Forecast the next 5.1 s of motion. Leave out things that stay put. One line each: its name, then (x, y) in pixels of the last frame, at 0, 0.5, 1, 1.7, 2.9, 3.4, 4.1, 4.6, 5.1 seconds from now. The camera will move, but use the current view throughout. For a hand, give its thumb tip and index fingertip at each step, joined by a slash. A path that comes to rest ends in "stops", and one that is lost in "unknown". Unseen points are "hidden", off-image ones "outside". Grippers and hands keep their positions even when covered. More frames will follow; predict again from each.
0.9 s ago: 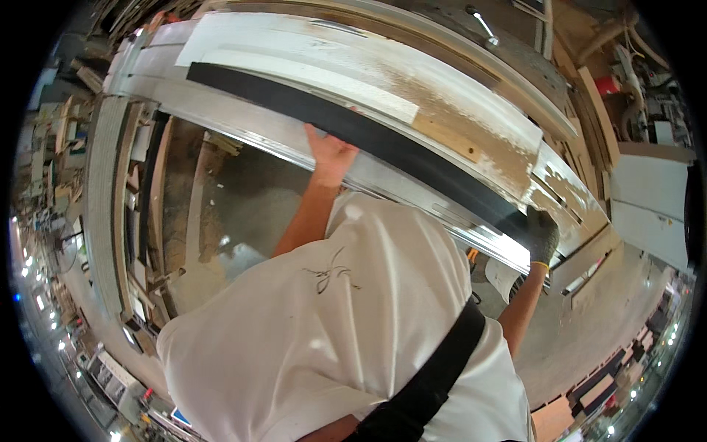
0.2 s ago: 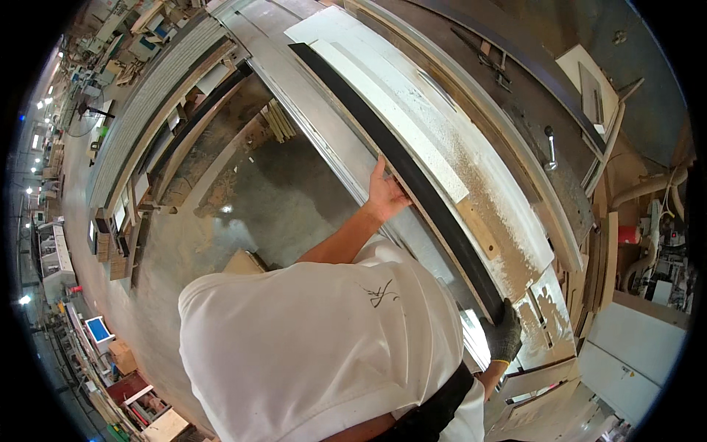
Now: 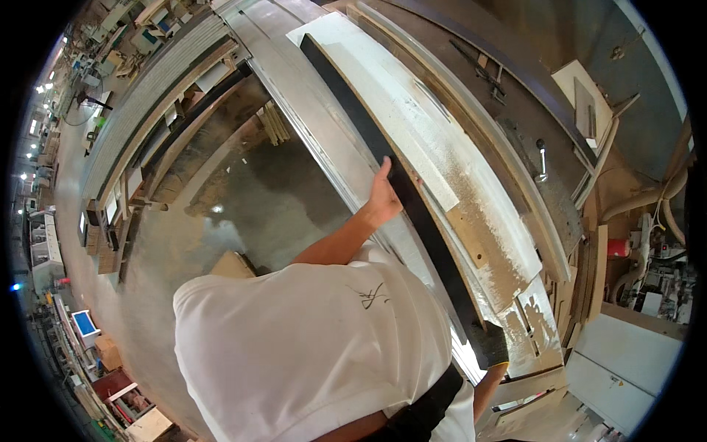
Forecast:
long black laminated board: (404, 188) (442, 180) (482, 169) (480, 146) (477, 152) stops
left hand: (380, 160)/(410, 168) (442, 186)/(457, 193) (402, 99)/(400, 98) (394, 73)/(392, 69) (401, 74)/(393, 72) stops
right hand: (473, 328)/(477, 329) (489, 339)/(522, 314) (548, 352)/(570, 331) (570, 325)/(587, 303) (553, 309)/(568, 288) (549, 310)/(564, 289) (548, 304)/(560, 286) stops

